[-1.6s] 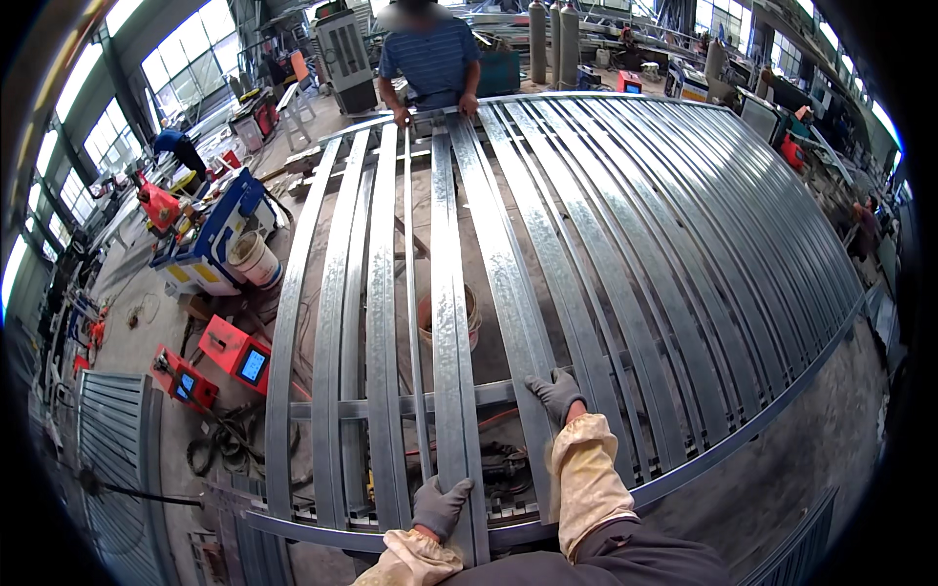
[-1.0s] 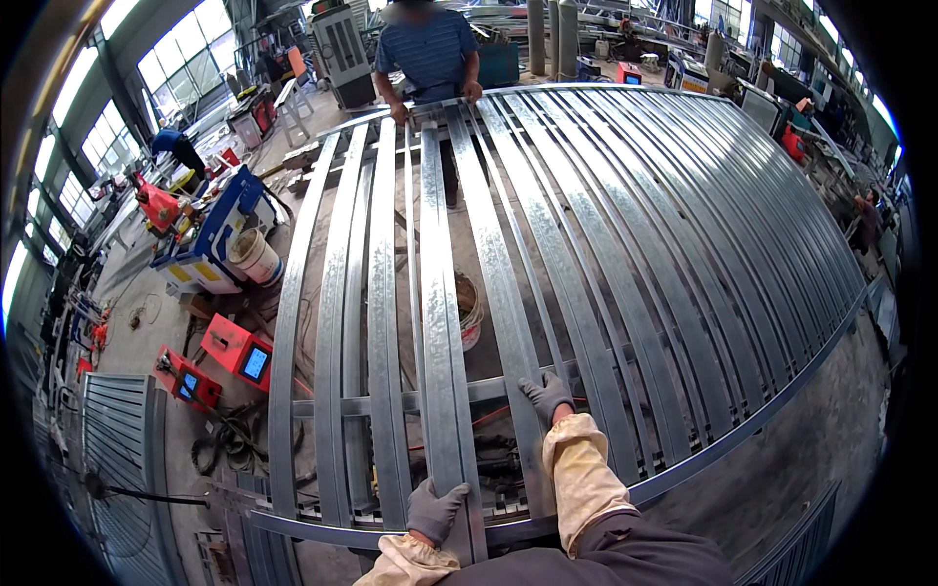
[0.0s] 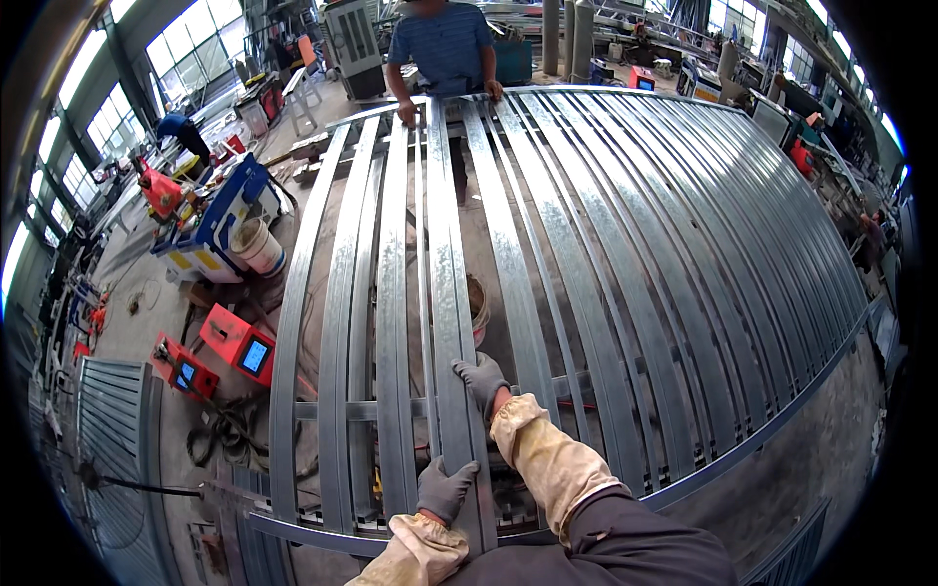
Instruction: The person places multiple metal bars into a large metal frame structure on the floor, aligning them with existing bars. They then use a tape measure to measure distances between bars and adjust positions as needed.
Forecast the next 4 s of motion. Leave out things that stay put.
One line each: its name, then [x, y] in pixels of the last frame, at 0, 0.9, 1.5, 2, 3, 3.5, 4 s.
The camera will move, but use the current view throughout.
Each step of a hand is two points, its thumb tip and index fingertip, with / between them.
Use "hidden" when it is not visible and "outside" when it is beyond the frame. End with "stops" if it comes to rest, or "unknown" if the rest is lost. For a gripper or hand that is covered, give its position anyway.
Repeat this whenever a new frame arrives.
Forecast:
wide galvanized steel bar: [506, 256] [506, 256] [506, 256] [527, 324] [522, 337] [533, 335] [533, 335]
wide galvanized steel bar: [447, 264] [459, 318] [459, 349] stops
left hand: [474, 466]/[465, 461] [424, 509]/[407, 487] [411, 528]/[396, 511] [415, 527]/[401, 510] [407, 529]/[401, 510] [405, 527]/[397, 510] [401, 524]/[394, 507]
right hand: [453, 361]/[456, 359] [462, 362]/[476, 356] [487, 406]/[509, 377] [533, 450]/[562, 408] [542, 468]/[575, 426] [578, 506]/[594, 479] [689, 485]/[677, 479]

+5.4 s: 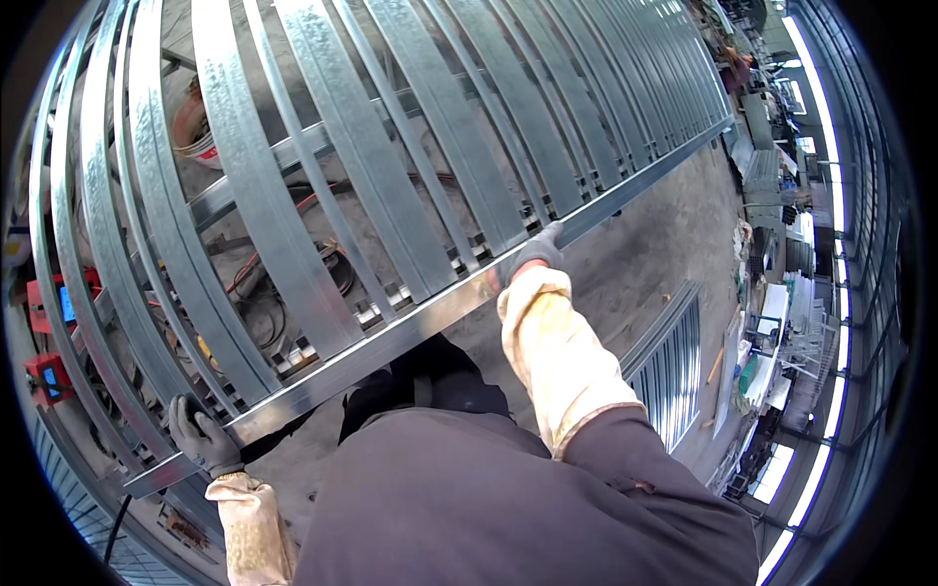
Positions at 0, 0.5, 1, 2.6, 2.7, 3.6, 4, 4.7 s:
left hand: [195, 415]/[180, 399] [189, 410]/[174, 397] [182, 409]/[165, 396] [506, 253]/[468, 238] [507, 252]/[469, 237] [573, 186]/[559, 169] [578, 195]/[572, 178] [586, 180]/[570, 160]
right hand: [557, 225]/[535, 246] [556, 226]/[538, 253] [552, 226]/[539, 257] [646, 181]/[628, 188] [645, 180]/[629, 188] [643, 170]/[621, 174] [659, 140]/[645, 146] [662, 129]/[646, 130]

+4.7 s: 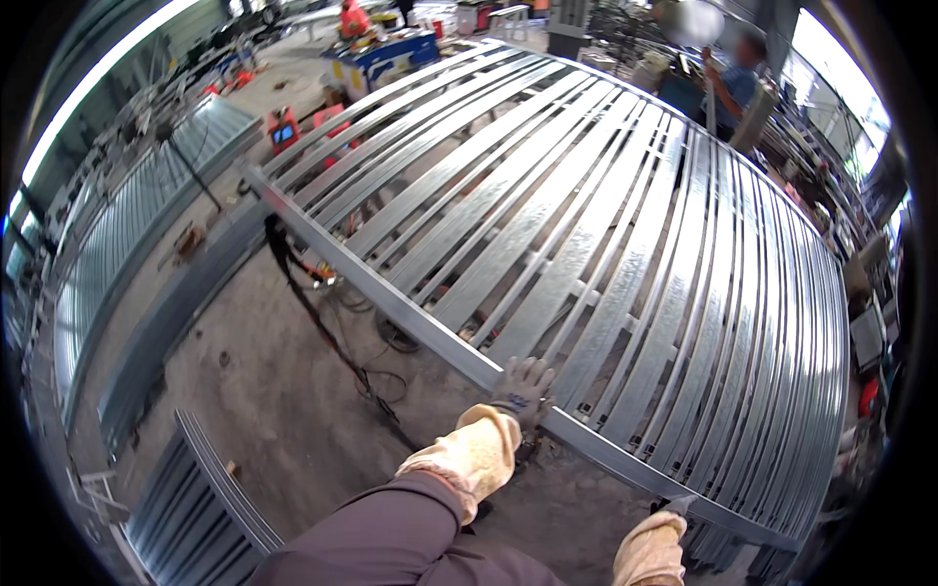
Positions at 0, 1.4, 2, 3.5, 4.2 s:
left hand: [550, 401]/[551, 370] [178, 404]/[186, 413] [142, 281]/[144, 287] [246, 142]/[248, 144] [308, 114]/[308, 118]
right hand: [701, 484]/[687, 477] [252, 263]/[264, 260] [232, 175]/[243, 168] [250, 177]/[253, 176] [297, 151]/[305, 157]

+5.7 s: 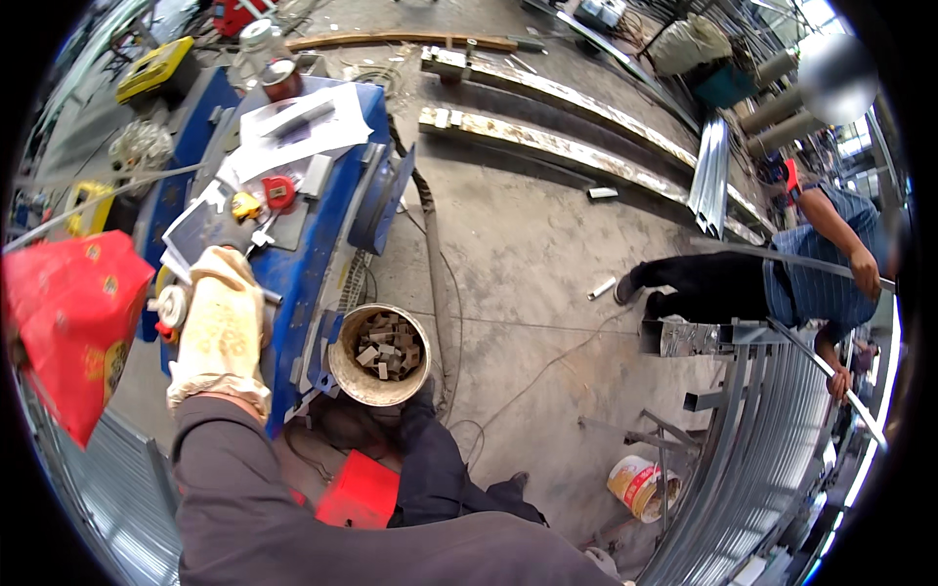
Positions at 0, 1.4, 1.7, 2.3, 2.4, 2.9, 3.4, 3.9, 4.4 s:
yellow tape measure: [246, 207] [584, 561] [566, 568] outside outside outside [627, 549] outside [593, 578]
left hand: [248, 223]/[231, 194] outside outside outside [697, 568]/[690, 569] [717, 498]/[705, 499] [716, 468]/[706, 467] [716, 431]/[704, 435] [710, 410]/[700, 404]
right hand: [584, 542]/[583, 539] outside outside outside outside outside [666, 572]/[664, 563] outside outside

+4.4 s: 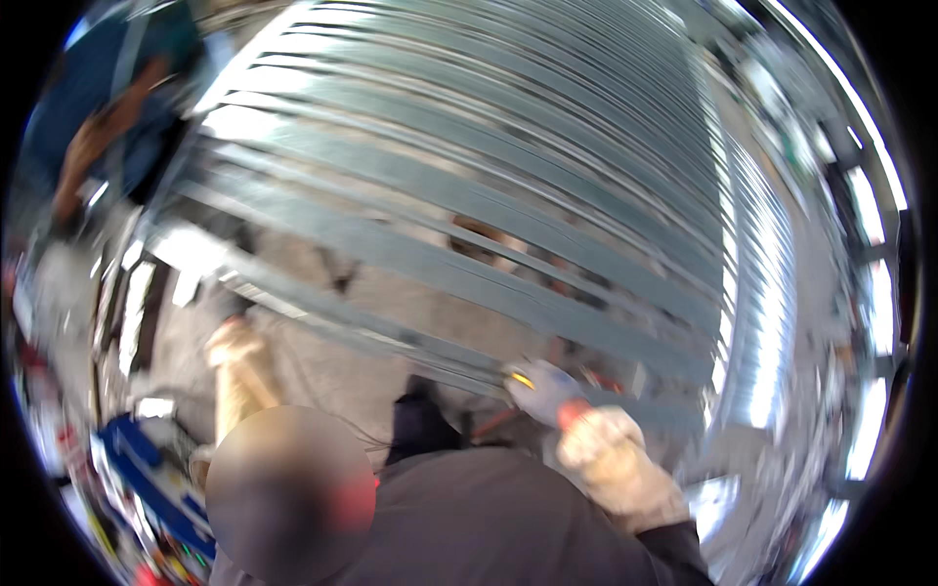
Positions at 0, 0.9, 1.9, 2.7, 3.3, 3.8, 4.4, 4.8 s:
yellow tape measure: [520, 381] [712, 422] [703, 419] [700, 431] stops
left hand: [214, 262]/[224, 263] [548, 434]/[555, 408] [568, 477]/[573, 461] [661, 489]/[664, 479] [667, 486]/[666, 481] [667, 487]/[666, 481] [664, 485]/[666, 481] [656, 484]/[658, 478]
right hand: [512, 382]/[511, 368] [710, 424]/[708, 419] [704, 420]/[704, 418] [703, 424]/[705, 424] [702, 424]/[704, 422] stops

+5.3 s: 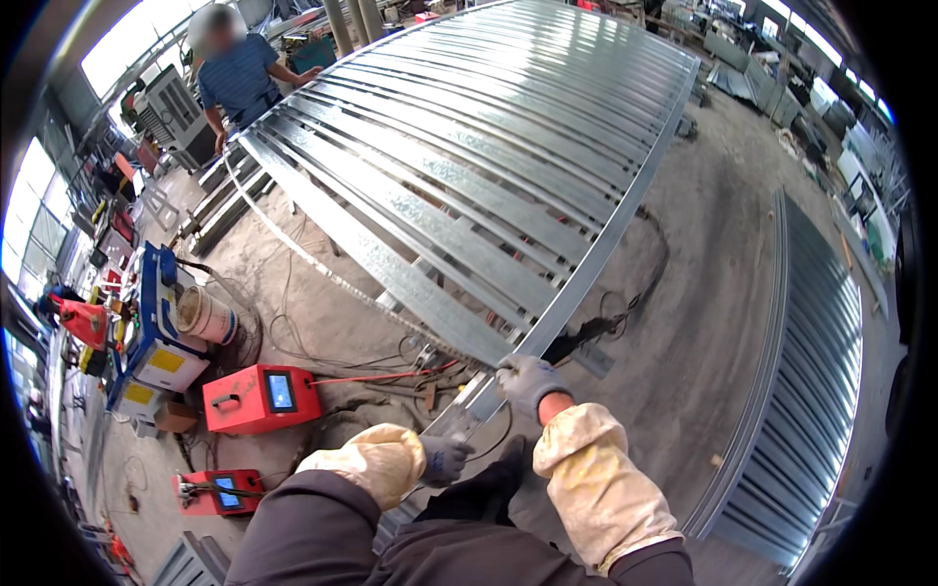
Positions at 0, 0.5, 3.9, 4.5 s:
yellow tape measure: [507, 375] [623, 416] [782, 144] [783, 138]
left hand: [447, 481]/[447, 474] [466, 393]/[491, 381] [613, 99]/[614, 104] [662, 95]/[669, 100]
right hand: [500, 372]/[502, 370] [622, 419]/[613, 419] [783, 176]/[783, 182] [783, 159]/[781, 167]

